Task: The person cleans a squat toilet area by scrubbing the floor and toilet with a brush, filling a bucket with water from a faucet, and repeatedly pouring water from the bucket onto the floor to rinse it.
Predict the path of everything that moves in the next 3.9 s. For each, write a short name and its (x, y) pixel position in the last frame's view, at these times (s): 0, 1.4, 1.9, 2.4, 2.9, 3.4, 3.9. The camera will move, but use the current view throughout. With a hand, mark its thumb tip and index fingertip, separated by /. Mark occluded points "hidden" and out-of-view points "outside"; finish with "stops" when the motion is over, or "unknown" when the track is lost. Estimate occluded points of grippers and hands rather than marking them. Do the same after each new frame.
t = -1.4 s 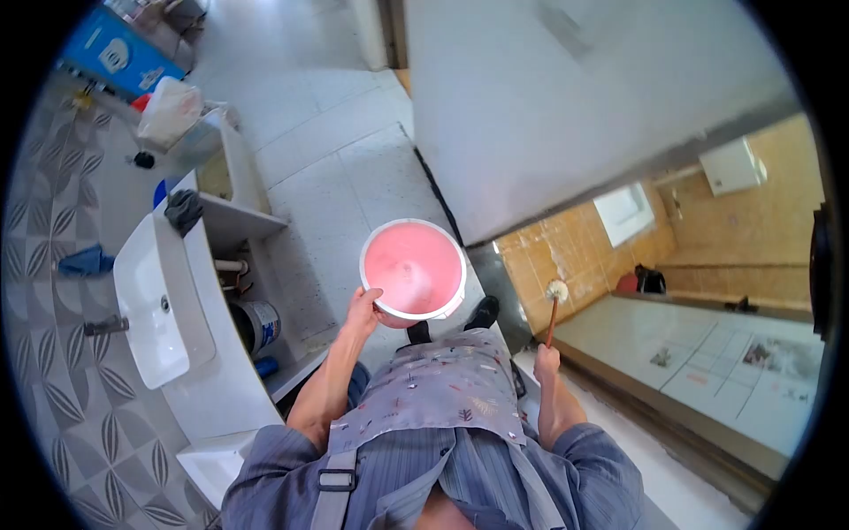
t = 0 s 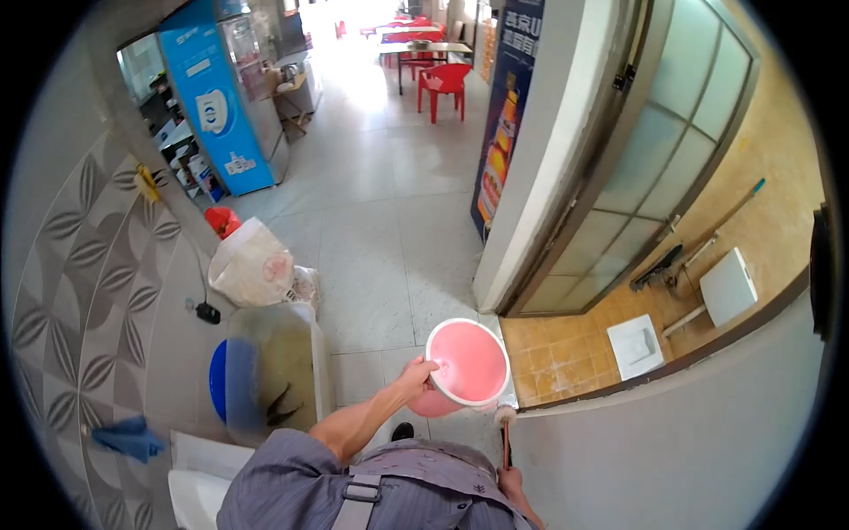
pink plastic bucket with white rim: (463, 366) (555, 331) (555, 333) (554, 342) (561, 340) (564, 330) (582, 322)
toilet brush with red-brown handle: (507, 439) (553, 380) (563, 372) (545, 391) (578, 391) (579, 389) (586, 390)
left hand: (438, 366)/(438, 361) (545, 313)/(544, 314) (547, 318)/(545, 318) (560, 354)/(557, 350) (555, 336)/(552, 333) (554, 319)/(554, 319) (573, 310)/(573, 311)
right hand: (497, 468)/(499, 473) (541, 384)/(545, 387) (549, 378)/(553, 379) (531, 393)/(535, 398) (559, 390)/(563, 392) (561, 389)/(566, 390) (576, 391)/(575, 394)

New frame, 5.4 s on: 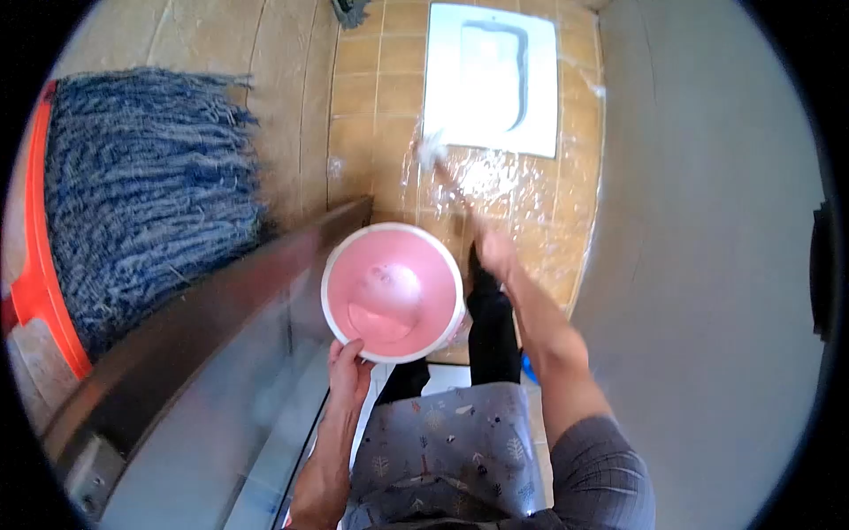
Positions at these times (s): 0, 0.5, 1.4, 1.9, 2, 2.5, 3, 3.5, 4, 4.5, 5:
pink plastic bucket with white rim: (393, 293) (400, 252) (400, 119) (413, 118) (413, 120) (420, 107) (424, 97) (433, 99) (429, 109) (430, 102) (430, 124)
toilet brush with red-brown handle: (452, 187) (450, 153) (457, 59) (476, 91) (499, 163) (577, 62) (579, 177) (578, 163) (519, 140) (492, 152) (576, 184)
left hand: (360, 343)/(355, 331) (363, 306)/(359, 290) (376, 163)/(367, 159) (395, 158)/(387, 153) (392, 160)/(385, 156) (397, 142)/(389, 138) (402, 130)/(395, 127) (406, 129)/(400, 127) (399, 137)/(400, 136) (397, 129)/(400, 131) (384, 144)/(387, 149)
right hand: (482, 238)/(475, 214) (485, 197)/(478, 185) (483, 94)/(484, 88) (513, 135)/(507, 118) (527, 184)/(513, 163) (572, 85)/(568, 67) (593, 225)/(596, 200) (590, 217)/(593, 198) (553, 197)/(545, 169) (535, 202)/(521, 181) (595, 244)/(595, 220)

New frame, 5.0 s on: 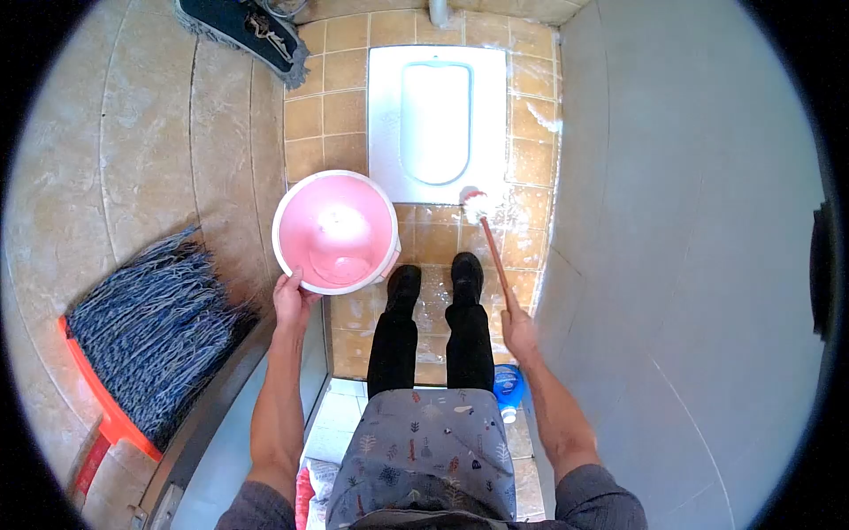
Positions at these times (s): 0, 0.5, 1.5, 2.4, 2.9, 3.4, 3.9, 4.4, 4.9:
pink plastic bucket with white rim: (336, 233) (383, 209) (404, 221) (412, 215) (366, 266) (334, 406) outside outside outside
toilet brush with red-brown handle: (494, 253) (462, 229) (518, 269) (528, 295) (533, 283) (500, 297) (500, 387) (437, 436) (411, 468)
left hand: (297, 267)/(303, 266) (369, 200)/(367, 201) (448, 227)/(437, 225) (352, 214)/(354, 227) (321, 282)/(335, 273) (346, 394)/(347, 419) (578, 487)/(564, 484) outside outside
right hand: (507, 314)/(511, 289) (475, 309)/(483, 282) (516, 336)/(528, 315) (519, 353)/(530, 335) (516, 357)/(514, 354) (459, 347)/(459, 362) (486, 353)/(483, 370) (404, 412)/(412, 426) (398, 474)/(389, 478)

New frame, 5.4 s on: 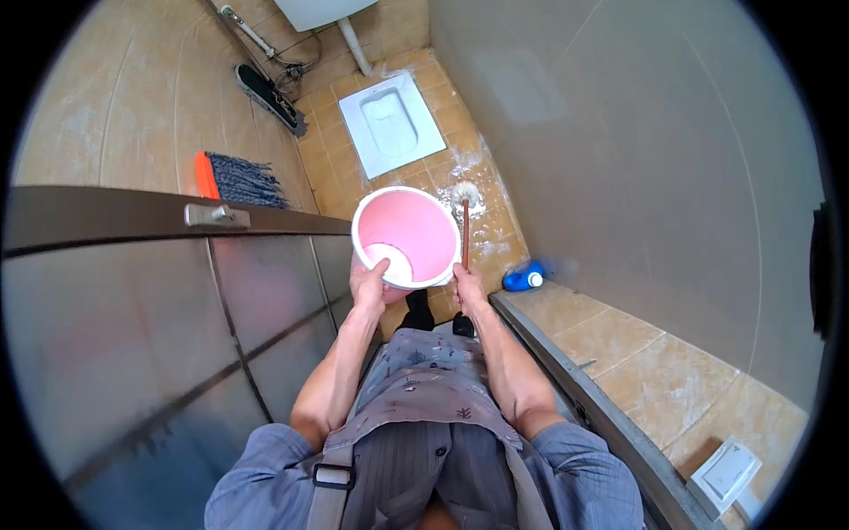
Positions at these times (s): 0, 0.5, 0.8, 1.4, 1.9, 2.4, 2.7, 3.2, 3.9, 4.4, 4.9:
pink plastic bucket with white rim: (405, 240) (368, 204) (349, 164) (331, 133) (340, 142) stops
toilet brush with red-brown handle: (466, 229) (473, 188) (443, 155) (413, 96) (383, 102) (385, 112) (389, 97) (399, 114) (401, 112) (393, 119) (375, 114)
left hand: (387, 261)/(383, 262) (344, 239)/(341, 235) (336, 189)/(333, 186) (323, 154)/(319, 156) (337, 157)/(333, 159) (342, 160)/(337, 166) (342, 158)/(338, 161) stops
right hand: (456, 262)/(454, 271) (466, 223)/(471, 227) (451, 180)/(455, 181) (424, 97)/(427, 95) (391, 98)/(395, 97) (388, 110)/(388, 113) (397, 90)/(393, 90) (401, 113)/(404, 114) (408, 110)/(404, 108) (398, 123)/(394, 118) (380, 121)/(379, 114)

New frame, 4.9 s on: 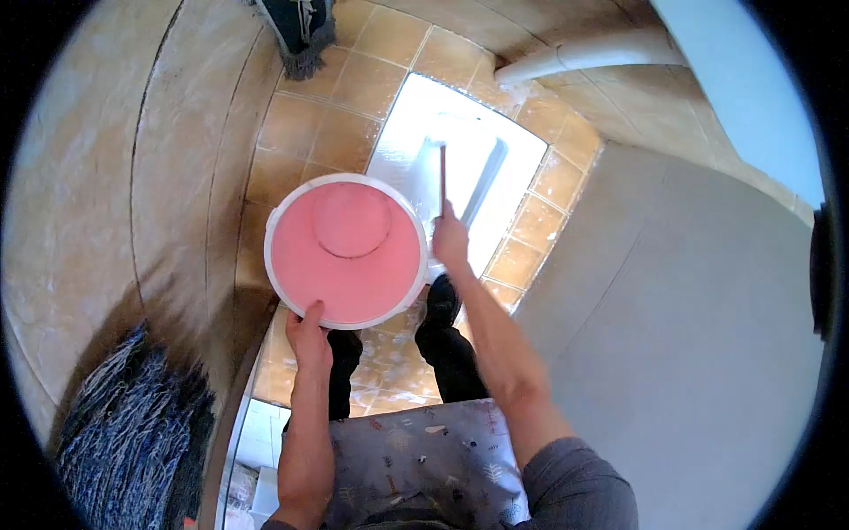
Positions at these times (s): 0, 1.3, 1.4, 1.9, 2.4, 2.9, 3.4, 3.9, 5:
pink plastic bucket with white rim: (346, 250) (328, 305) (323, 304) (329, 321) (345, 363) (361, 363) (406, 360) (431, 252) (377, 168)
toilet brush with red-brown handle: (443, 174) (423, 150) (487, 153) (532, 201) (515, 242) (594, 223) (663, 167) (663, 167) (644, 165)
left hand: (320, 303)/(311, 291) (303, 352)/(295, 341) (300, 356)/(288, 339) (299, 370)/(292, 357) (311, 415)/(304, 407) (330, 418)/(321, 409) (364, 420)/(354, 421) (385, 293)/(383, 282) (313, 227)/(311, 206)
right hand: (439, 221)/(448, 200) (458, 217)/(460, 187) (500, 221)/(504, 196) (530, 254)/(536, 234) (534, 320)/(538, 290) (606, 271)/(605, 269) (629, 284)/(639, 264) (595, 197)/(603, 178) (644, 155)/(644, 160)

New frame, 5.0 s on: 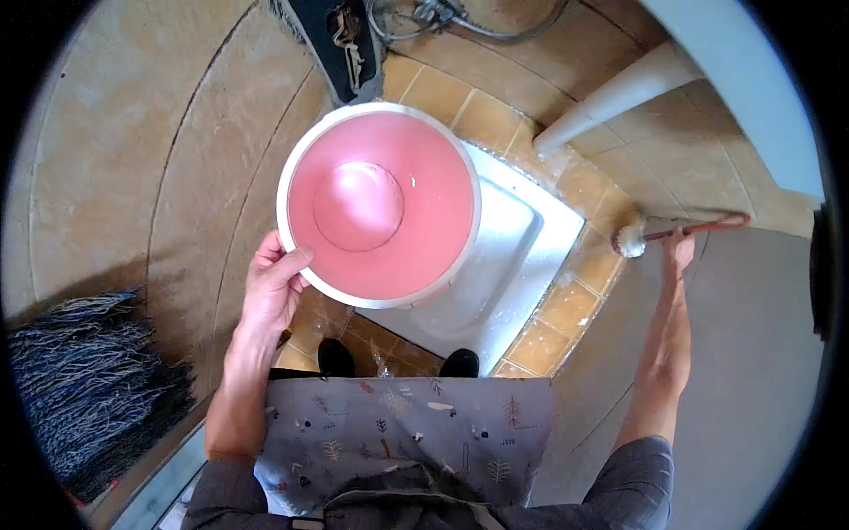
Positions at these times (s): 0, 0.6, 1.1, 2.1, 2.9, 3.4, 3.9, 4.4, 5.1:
pink plastic bucket with white rim: (378, 205) (226, 324) hidden hidden hidden hidden hidden hidden hidden
toilet brush with red-brown handle: (679, 232) (704, 147) stops
left hand: (305, 251)/(308, 231) (145, 370)/(148, 343) unknown
right hand: (679, 221)/(680, 228) (684, 269)/(681, 239) unknown

